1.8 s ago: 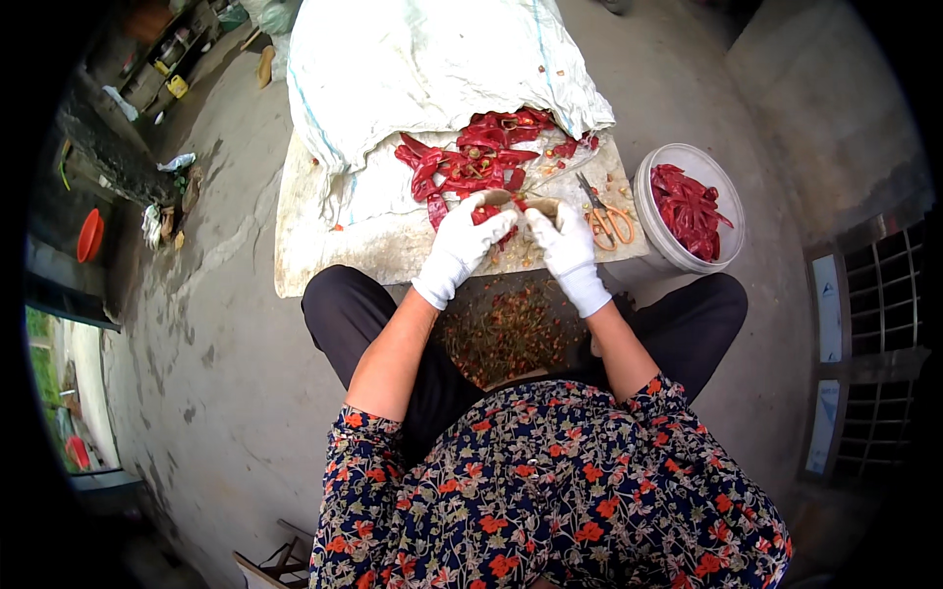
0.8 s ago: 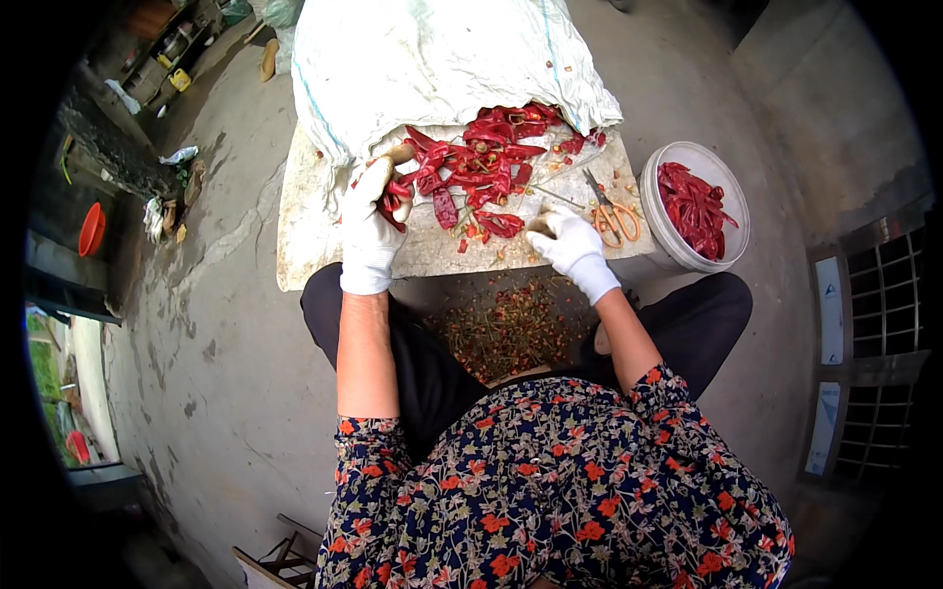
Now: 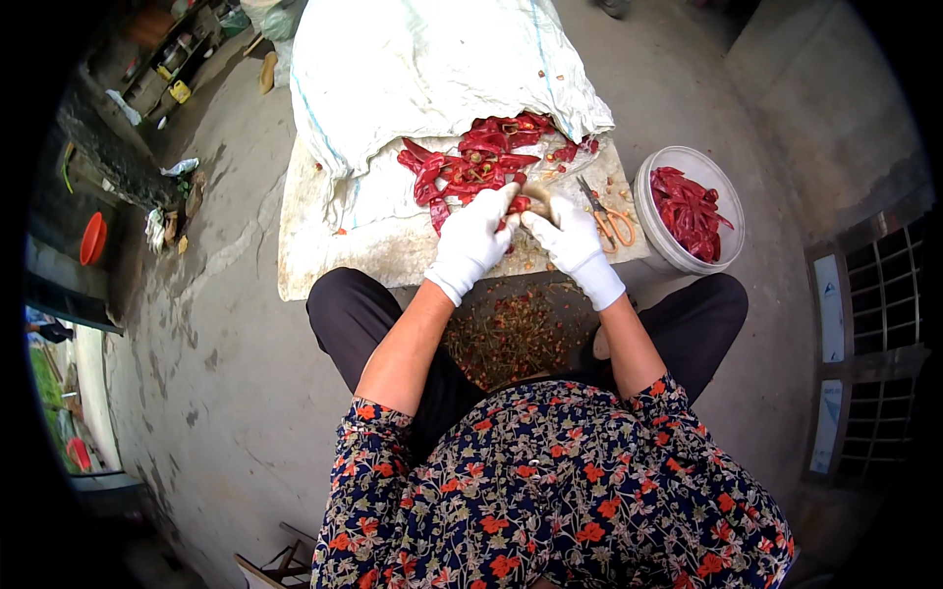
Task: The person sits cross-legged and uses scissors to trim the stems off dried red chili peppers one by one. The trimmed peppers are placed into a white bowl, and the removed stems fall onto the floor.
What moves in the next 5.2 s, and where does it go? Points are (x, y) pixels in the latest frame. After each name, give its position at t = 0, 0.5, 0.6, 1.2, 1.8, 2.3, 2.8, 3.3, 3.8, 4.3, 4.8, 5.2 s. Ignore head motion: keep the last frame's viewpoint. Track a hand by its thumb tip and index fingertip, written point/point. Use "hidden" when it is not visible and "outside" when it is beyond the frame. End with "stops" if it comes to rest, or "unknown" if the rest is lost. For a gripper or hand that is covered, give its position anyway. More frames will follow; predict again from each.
orange-handled scissors: (604, 214) (604, 214) (604, 214) (604, 214) (604, 214) (604, 214) (604, 214) (605, 213) (524, 231) (522, 238) (564, 220) (603, 216)
handful of dried red chilies: (508, 211) (505, 231) (504, 235) (467, 214) (512, 235) (509, 251) (506, 252) (456, 217) (473, 231) (474, 233) (423, 200) (404, 199)
left hand: (515, 220)/(512, 186) (524, 238)/(513, 210) (524, 240)/(517, 219) (486, 205)/(480, 199) (520, 245)/(518, 207) (520, 244)/(522, 237) (514, 259)/(520, 250) (466, 210)/(459, 199) (484, 230)/(486, 216) (491, 238)/(492, 220) (429, 186)/(428, 176) (411, 185)/(410, 177)
right hand: (528, 215)/(528, 193) (526, 218)/(532, 214) (525, 218)/(532, 214) (502, 255)/(512, 241) (537, 218)/(526, 216) (533, 218)/(526, 214) (589, 207)/(593, 210) (600, 228)/(612, 214) (529, 249)/(522, 211) (525, 255)/(524, 228) (556, 229)/(566, 231) (531, 200)/(546, 197)

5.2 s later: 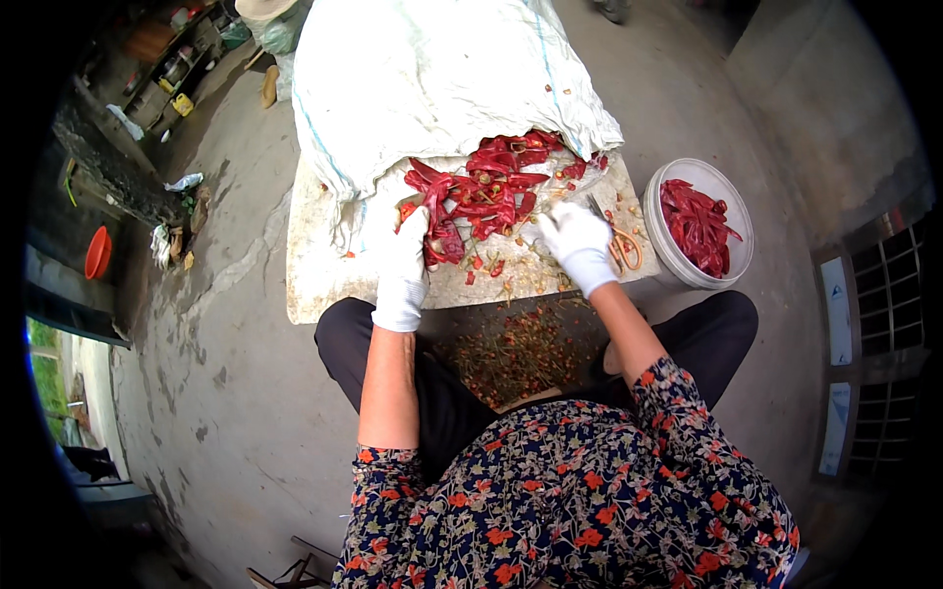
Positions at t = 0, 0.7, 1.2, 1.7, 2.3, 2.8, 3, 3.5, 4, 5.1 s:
handful of dried red chilies: (414, 224) (510, 232) (506, 236) (449, 224) (414, 215) (494, 216) (494, 217) (503, 236) (415, 212) (437, 223)
left hand: (420, 210)/(420, 201) (515, 236)/(513, 201) (519, 246)/(505, 228) (475, 210)/(473, 224) (431, 200)/(434, 195) (509, 219)/(496, 190) (509, 216)/(499, 196) (510, 228)/(510, 210) (432, 201)/(440, 193) (460, 222)/(456, 212)
right hand: (543, 219)/(557, 215) (535, 209)/(526, 220) (524, 227)/(525, 216) (542, 245)/(551, 255) (489, 228)/(485, 219) (513, 216)/(515, 179) (520, 217)/(516, 187) (556, 194)/(542, 205) (506, 270)/(525, 264) (522, 239)/(531, 235)

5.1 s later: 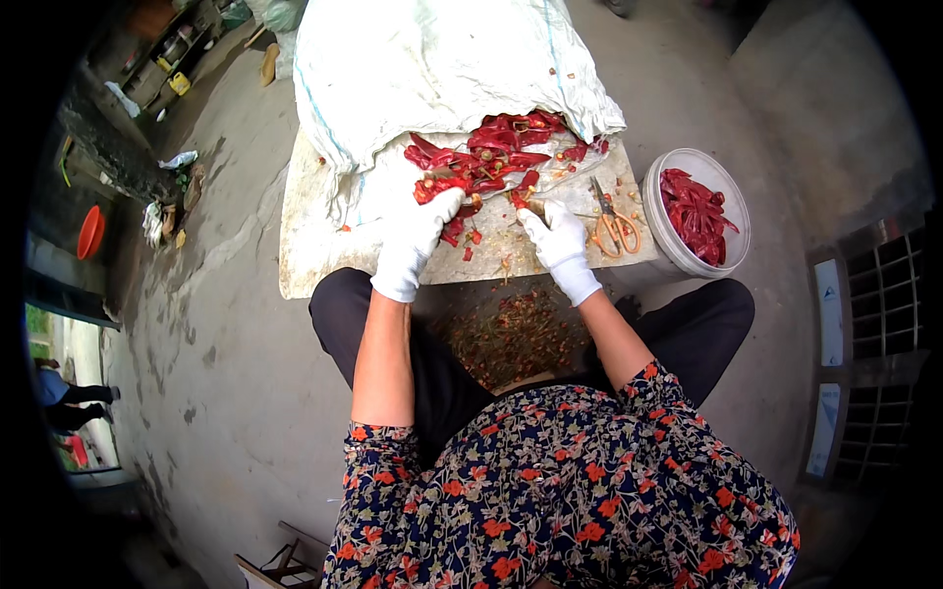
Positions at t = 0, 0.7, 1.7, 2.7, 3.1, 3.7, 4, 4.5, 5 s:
handful of dried red chilies: (438, 193) (492, 229) (427, 188) (520, 223) (521, 197) (699, 200) stops
left hand: (460, 194)/(456, 185) (503, 218)/(510, 210) (449, 188)/(442, 174) (531, 231)/(525, 211) (537, 202)/(530, 186) (701, 192)/(688, 183) (589, 185)/(588, 179) (427, 157)/(411, 145) (461, 174)/(452, 148)
right hand: (520, 217)/(528, 214) (524, 203)/(510, 198) (487, 223)/(495, 220) (547, 195)/(533, 205) (570, 287)/(556, 266) (588, 255)/(580, 240) (585, 277)/(585, 274) (571, 273)/(575, 269) (542, 255)/(541, 239)

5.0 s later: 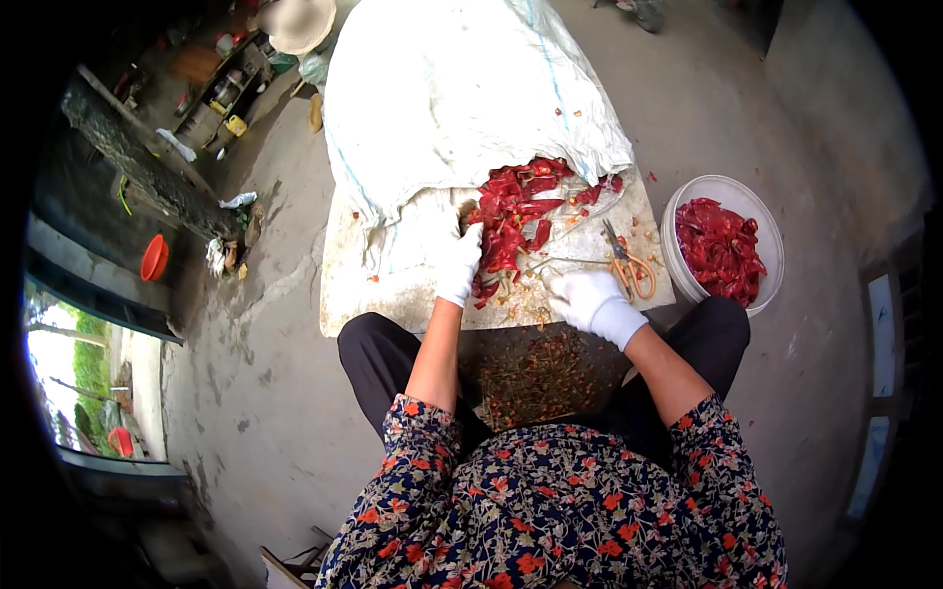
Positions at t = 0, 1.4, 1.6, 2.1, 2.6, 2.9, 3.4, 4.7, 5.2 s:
small bunch of dried red chilies: hidden (592, 253) (590, 257) (550, 295) (565, 291) (566, 283) (558, 308) (589, 287) (572, 287)
left hand: (474, 227)/(464, 203) (528, 275)/(515, 254) (525, 250)/(529, 232) (537, 264)/(543, 258) (521, 293)/(501, 287) (493, 237)/(483, 225) (540, 268)/(539, 260) (490, 229)/(487, 215) (550, 283)/(557, 282)
right hand: (549, 304)/(551, 288) (583, 272)/(570, 235) (565, 259)/(563, 237) (536, 301)/(535, 284) (550, 301)/(556, 288) (553, 271)/(549, 259) (544, 299)/(542, 301) (563, 276)/(559, 253) (562, 250)/(554, 246)

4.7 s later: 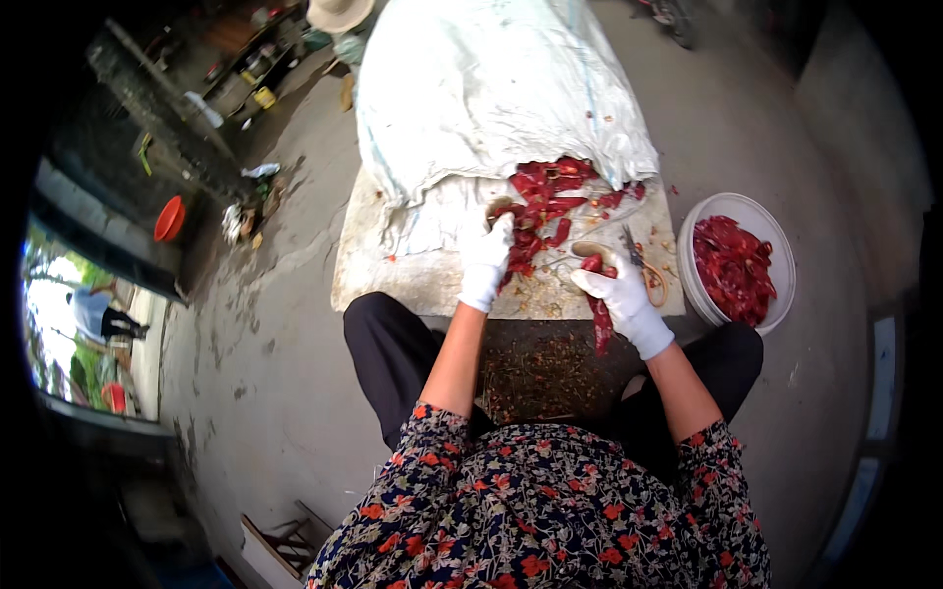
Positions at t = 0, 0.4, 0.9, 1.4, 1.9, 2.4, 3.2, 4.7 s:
orange-handled scissors: (644, 267) (644, 267) (644, 267) (644, 267) (644, 267) (644, 267) (626, 275) (574, 273)
small bunch of dried red chilies: (597, 287) (582, 286) (574, 289) (561, 299) (589, 278) (655, 231) (732, 268) (732, 268)
broad tapered dried red chili: hidden (584, 242) (606, 245) stops
dried red chili pepper: hidden hidden hidden hidden hidden (591, 265) (607, 250) (537, 255)
left hand: (504, 221)/(503, 207) (559, 279)/(566, 278) (556, 266)/(564, 249) (516, 239)/(527, 245) (585, 294)/(580, 249) (535, 259)/(534, 250) (607, 257)/(606, 251) (542, 267)/(538, 249)
right hand: (572, 272)/(570, 250) (574, 247)/(566, 243) (546, 290)/(547, 262) (555, 303)/(555, 282) (577, 290)/(584, 234) (642, 228)/(648, 199) (631, 291)/(640, 257) (579, 287)/(580, 261)

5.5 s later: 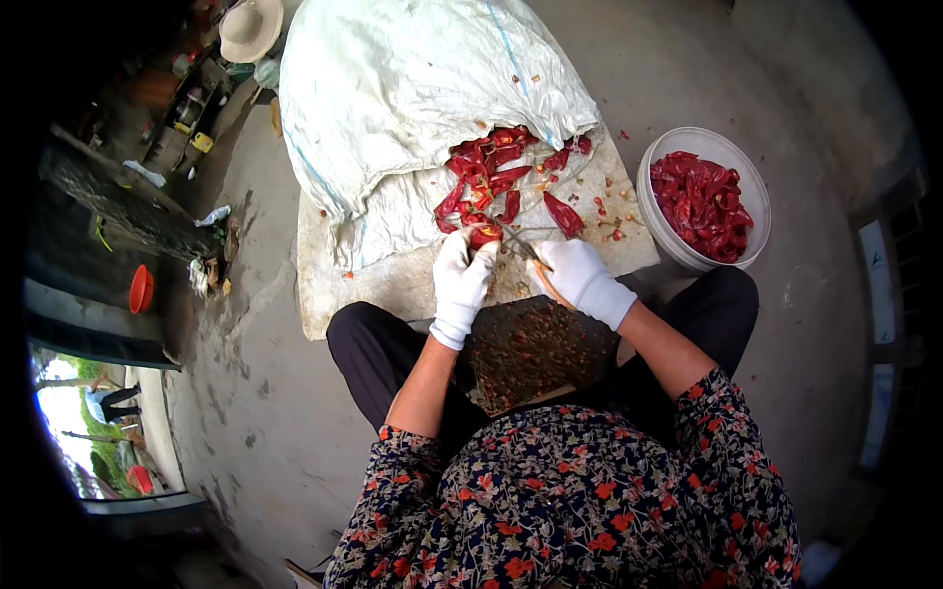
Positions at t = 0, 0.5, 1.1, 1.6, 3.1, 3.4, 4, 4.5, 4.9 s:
orange-handled scissors: (530, 256) (558, 228) (552, 227) (574, 234) (533, 265) (526, 266) (640, 213) (607, 221) (577, 246)
dried red chili pepper: (483, 236) (444, 205) (474, 215) (504, 260) (484, 262) (480, 261) hidden hidden hidden
left hand: (495, 241)/(485, 237) (445, 215)/(439, 187) (484, 230)/(474, 222) (533, 254)/(512, 222) (503, 256)/(498, 242) (495, 256)/(488, 245) (561, 238)/(577, 209) (558, 212)/(558, 203) (506, 215)/(492, 188)
right hand: (533, 263)/(546, 259) (559, 243)/(569, 234) (538, 244)/(546, 230) (563, 205)/(559, 199) (534, 275)/(535, 247) (528, 277)/(535, 263) (621, 196)/(634, 198) (601, 213)/(601, 194) (580, 231)/(579, 205)

